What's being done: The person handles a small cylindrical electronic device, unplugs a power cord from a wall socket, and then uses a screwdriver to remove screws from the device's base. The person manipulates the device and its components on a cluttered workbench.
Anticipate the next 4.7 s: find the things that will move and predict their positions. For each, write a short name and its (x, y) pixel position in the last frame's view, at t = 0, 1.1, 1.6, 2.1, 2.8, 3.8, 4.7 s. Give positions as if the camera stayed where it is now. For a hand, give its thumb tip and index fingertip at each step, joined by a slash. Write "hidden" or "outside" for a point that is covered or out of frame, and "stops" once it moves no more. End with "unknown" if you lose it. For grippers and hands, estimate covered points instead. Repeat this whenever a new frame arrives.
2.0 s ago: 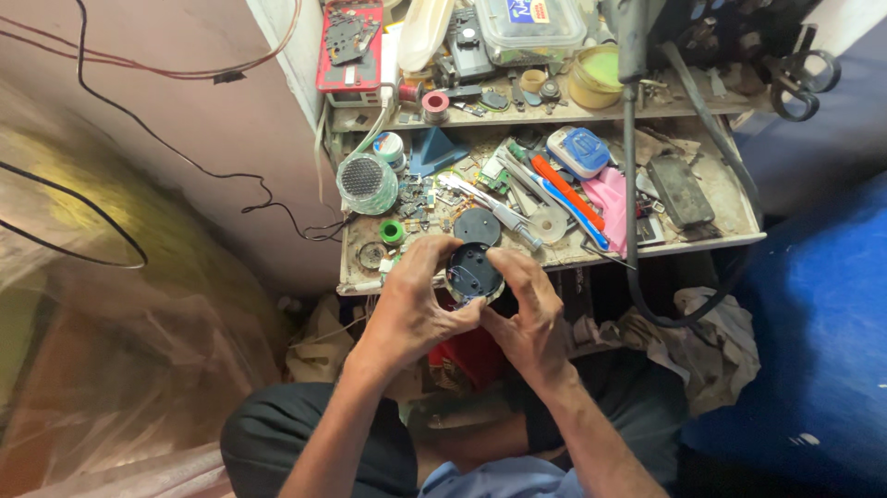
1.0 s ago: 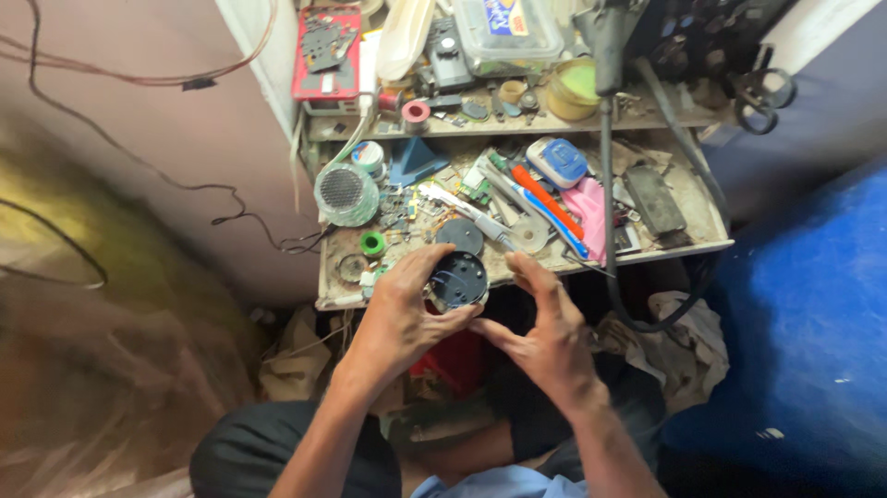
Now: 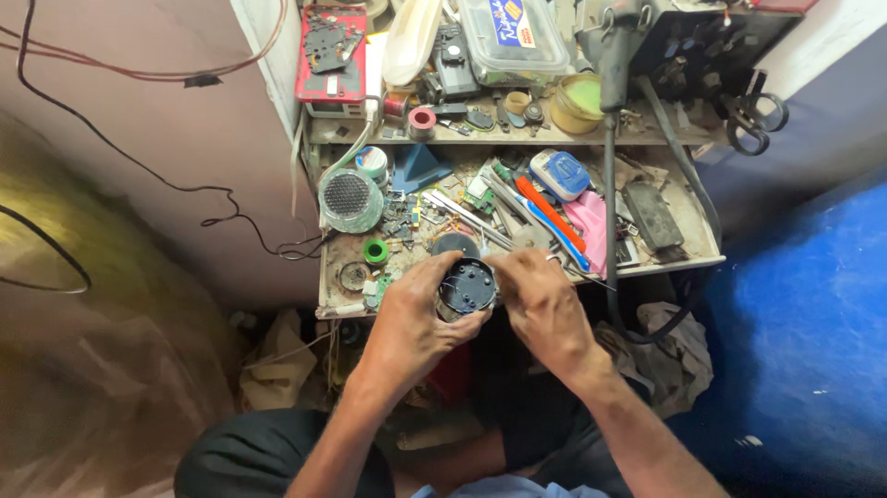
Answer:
silver precision screwdriver: hidden (551, 229) (524, 240) (573, 215) (543, 255) (532, 275) hidden
right hand: (505, 281)/(498, 260) (558, 230)/(567, 205) (518, 247)/(524, 209) (597, 203)/(601, 197) (551, 253)/(552, 245) (537, 287)/(534, 262) (512, 260)/(511, 251)

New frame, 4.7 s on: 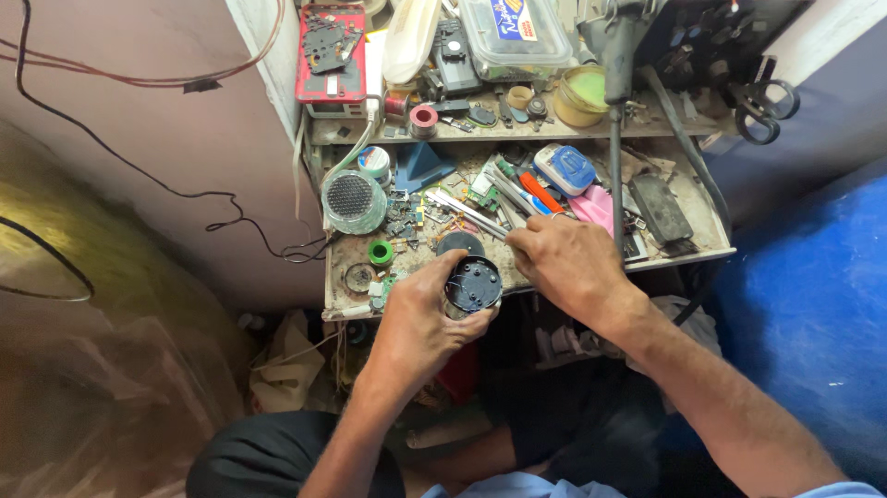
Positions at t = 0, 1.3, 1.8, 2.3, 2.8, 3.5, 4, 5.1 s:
silver precision screwdriver: hidden (520, 256) (506, 260) (498, 263) (501, 264) (506, 265) hidden hidden
left hand: (490, 309)/(463, 253) (495, 311)/(467, 249) (495, 315)/(469, 253) (494, 310)/(468, 252) (490, 312)/(469, 255) (488, 314)/(470, 254) (489, 316)/(470, 256) (492, 328)/(464, 256)
right hand: (518, 256)/(516, 247) (531, 261)/(519, 245) (506, 273)/(496, 250) (512, 273)/(505, 258) (501, 280)/(516, 256) (504, 281)/(502, 252) (508, 282)/(533, 262) (496, 283)/(505, 252)

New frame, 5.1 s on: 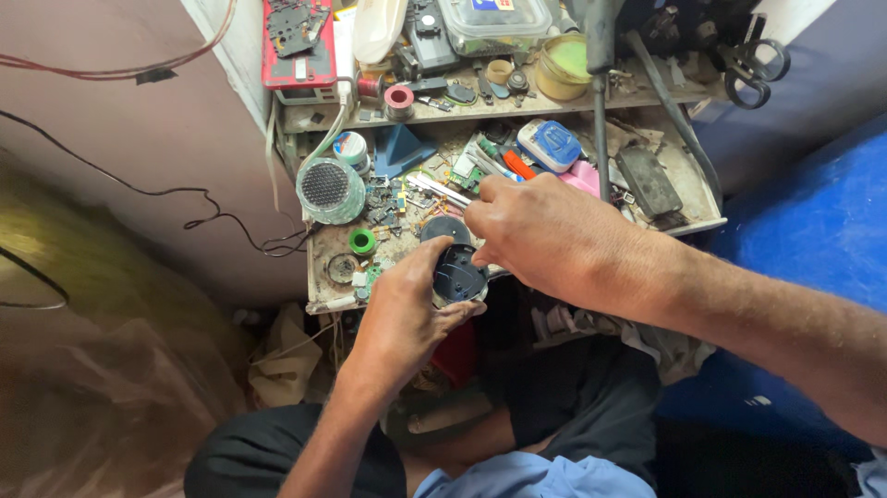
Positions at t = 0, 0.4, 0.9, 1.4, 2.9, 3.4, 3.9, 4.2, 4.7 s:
left hand: (482, 312)/(450, 240) (482, 315)/(452, 245) (484, 310)/(454, 249) (483, 306)/(455, 248) (485, 311)/(453, 241) (487, 315)/(452, 240) (485, 303)/(437, 239) (486, 291)/(438, 231) (484, 291)/(439, 232)
right hand: (483, 266)/(490, 234) (491, 268)/(494, 246) (486, 269)/(505, 244) (495, 267)/(509, 245) (486, 268)/(484, 233) (482, 267)/(479, 229) (482, 269)/(472, 234) (488, 255)/(501, 230) (489, 254)/(506, 232)

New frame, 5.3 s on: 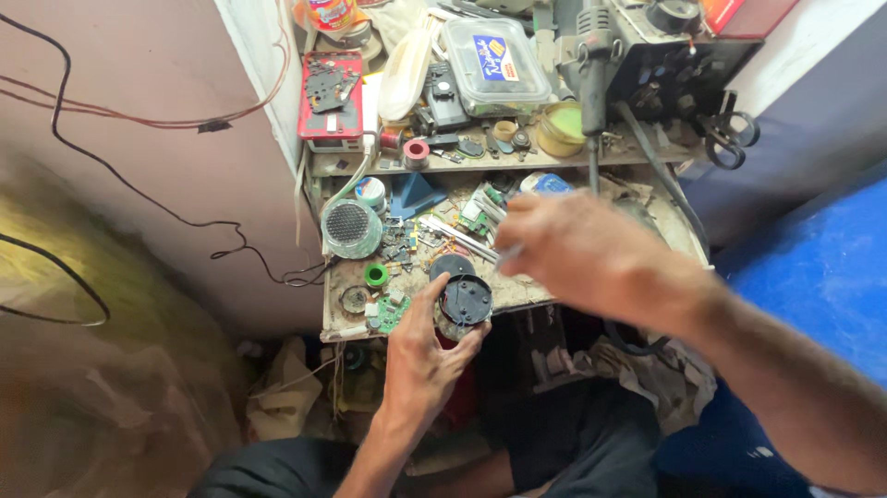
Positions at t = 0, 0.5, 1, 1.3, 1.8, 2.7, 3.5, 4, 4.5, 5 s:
silver precision screwdriver: (509, 255) (543, 65) (541, 58) (573, 188) (527, 377) (526, 393) (566, 283) (501, 252) (497, 251) (477, 249)
left hand: (484, 329)/(443, 272) (485, 332)/(445, 269) (490, 332)/(440, 266) (472, 347)/(401, 279) (476, 388)/(473, 351) (462, 397)/(477, 383) (479, 350)/(414, 286) (493, 317)/(431, 250) stops
right hand: (513, 262)/(519, 250) (514, 59)/(525, 48) (517, 59)/(526, 50) (558, 195)/(568, 175) (528, 395)/(532, 366) (536, 412)/(532, 384) (558, 298)/(562, 279) (498, 262)/(501, 247) (489, 264)/(494, 248) (473, 260)/(477, 249)

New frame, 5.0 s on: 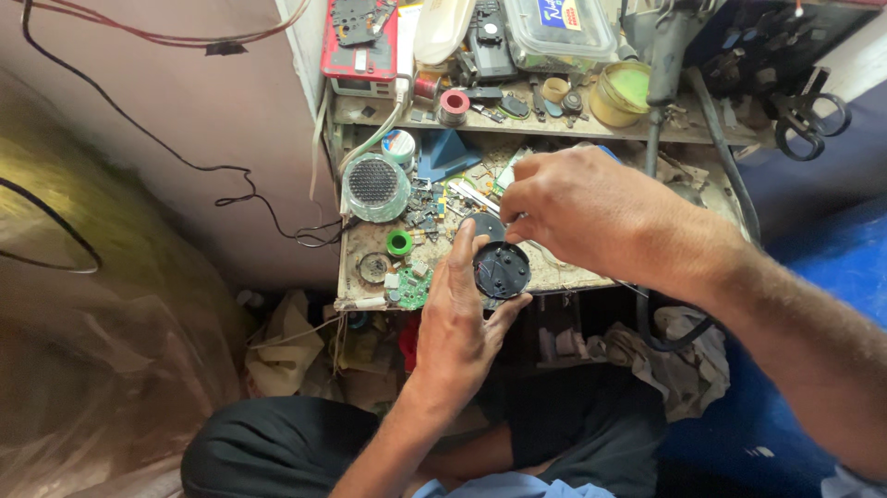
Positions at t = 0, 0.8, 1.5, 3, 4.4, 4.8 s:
right hand: (509, 236)/(514, 223) (515, 241)/(523, 214) (511, 238)/(520, 210) (513, 235)/(500, 180) (511, 239)/(516, 211) (505, 242)/(517, 220)

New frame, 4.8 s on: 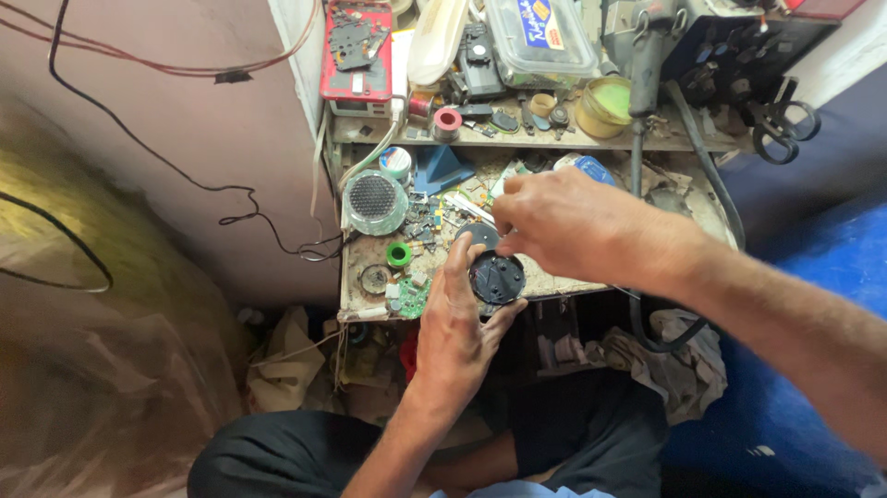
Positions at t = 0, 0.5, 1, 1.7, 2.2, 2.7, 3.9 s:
silver precision screwdriver: (504, 238) (508, 235) (504, 234) (547, 110) (576, 27) (581, 36) (528, 352)
left hand: (519, 307)/(465, 231) (518, 307)/(465, 231) (518, 305)/(463, 230) (519, 305)/(464, 231) (514, 310)/(462, 233) (517, 311)/(464, 234) (443, 340)/(454, 317)
right hand: (500, 250)/(510, 229) (505, 250)/(517, 231) (496, 248)/(498, 219) (500, 244)/(510, 234) (540, 25)/(553, 20) (568, 33)/(579, 29) (534, 367)/(537, 346)

